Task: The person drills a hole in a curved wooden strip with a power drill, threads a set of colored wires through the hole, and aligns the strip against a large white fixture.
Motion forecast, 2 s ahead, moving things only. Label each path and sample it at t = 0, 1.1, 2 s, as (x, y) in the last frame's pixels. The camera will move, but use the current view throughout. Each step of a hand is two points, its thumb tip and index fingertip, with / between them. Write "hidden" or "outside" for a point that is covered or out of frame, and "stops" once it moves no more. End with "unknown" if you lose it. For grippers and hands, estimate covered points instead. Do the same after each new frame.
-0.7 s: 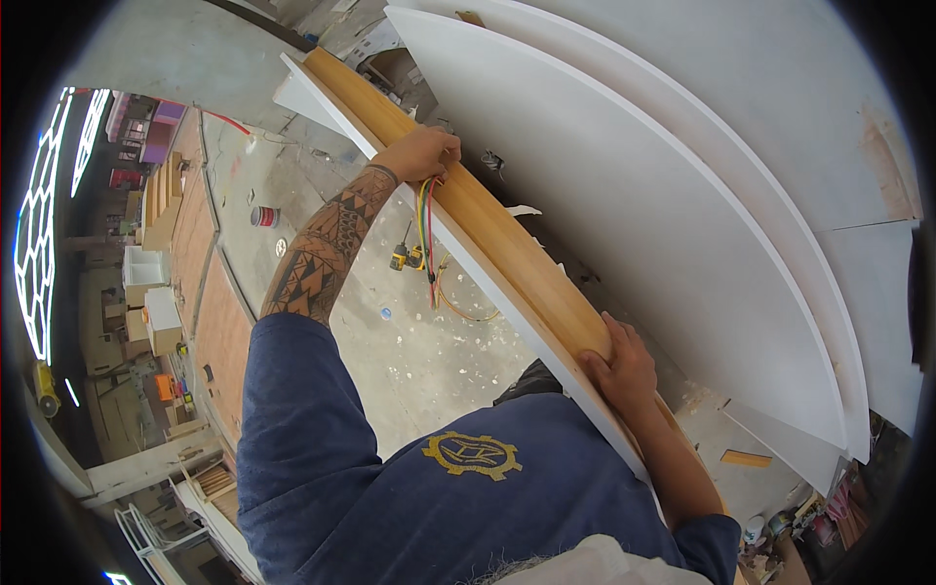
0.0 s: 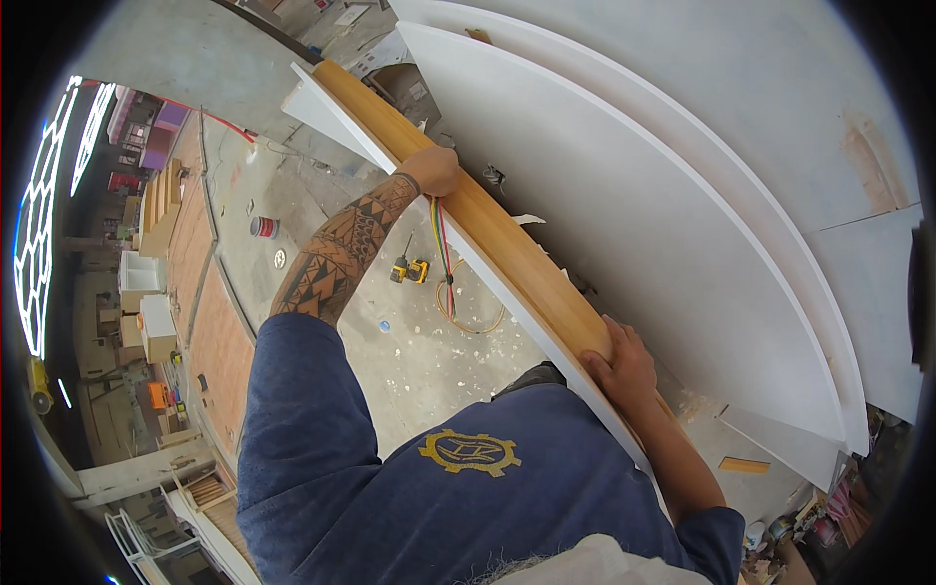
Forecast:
curved wooden strip: (500, 238) (496, 232) (475, 211)
left hand: (445, 182)/(441, 182) (453, 187)/(446, 189) (446, 186)/(462, 171)
right hand: (589, 355)/(610, 319) (563, 305)/(565, 267) (477, 232)/(472, 200)

